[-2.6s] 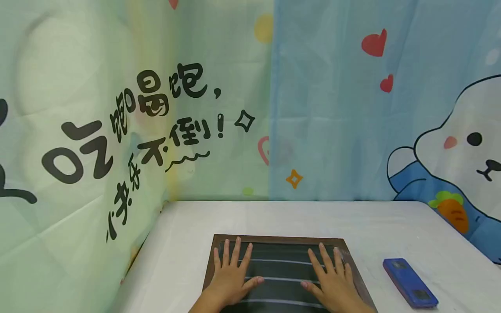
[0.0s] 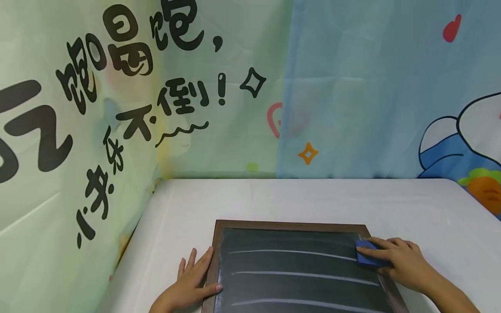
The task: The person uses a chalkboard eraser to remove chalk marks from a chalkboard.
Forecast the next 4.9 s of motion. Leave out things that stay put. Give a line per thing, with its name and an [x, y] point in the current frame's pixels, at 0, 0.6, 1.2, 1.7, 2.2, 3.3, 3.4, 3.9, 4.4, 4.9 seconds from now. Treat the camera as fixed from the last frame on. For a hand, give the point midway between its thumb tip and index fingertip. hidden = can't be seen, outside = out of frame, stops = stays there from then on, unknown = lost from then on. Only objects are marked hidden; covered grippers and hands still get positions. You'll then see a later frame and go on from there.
blue chalkboard eraser: [380, 254] [368, 253] [344, 251] [328, 250] [309, 250] [249, 254] [247, 254] [242, 255] [260, 254] [321, 252]
right hand: [375, 253] [363, 253] [340, 251] [325, 250] [307, 248] [254, 252] [251, 252] [246, 253] [264, 251] [318, 249]

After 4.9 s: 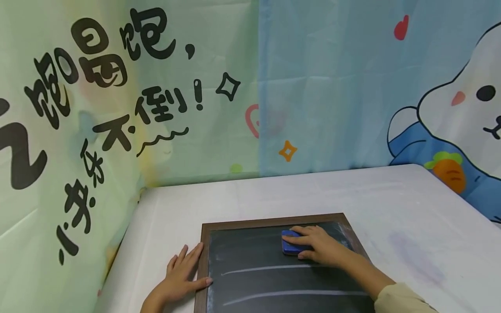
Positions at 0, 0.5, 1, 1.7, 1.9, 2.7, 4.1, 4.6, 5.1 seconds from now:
blue chalkboard eraser: [304, 242] [327, 241] [335, 261] [311, 259] [293, 261] [249, 266] [287, 268] [334, 267] [336, 275]
right hand: [302, 240] [324, 239] [331, 256] [308, 256] [292, 258] [250, 264] [287, 266] [331, 262] [334, 271]

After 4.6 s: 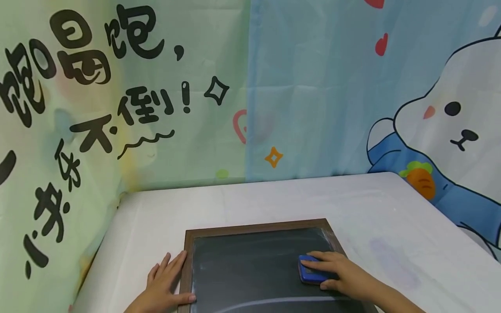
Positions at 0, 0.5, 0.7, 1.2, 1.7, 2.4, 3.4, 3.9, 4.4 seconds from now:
blue chalkboard eraser: [322, 270] [323, 278] [327, 287] [328, 292] [294, 293] [248, 301] [217, 306] [281, 301] [328, 296]
right hand: [318, 265] [322, 274] [324, 282] [323, 287] [292, 288] [249, 298] [218, 310] [281, 296] [326, 291]

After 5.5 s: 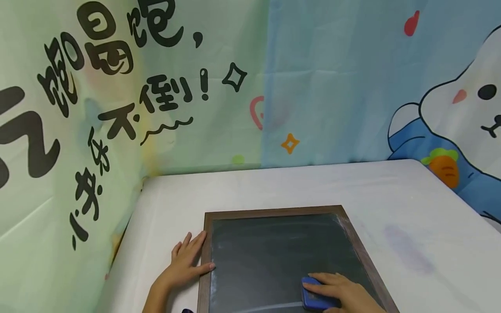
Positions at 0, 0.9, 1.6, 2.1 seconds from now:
blue chalkboard eraser: [326, 294] [261, 298] [239, 303] [316, 299]
right hand: [321, 287] [260, 296] [238, 308] [306, 302]

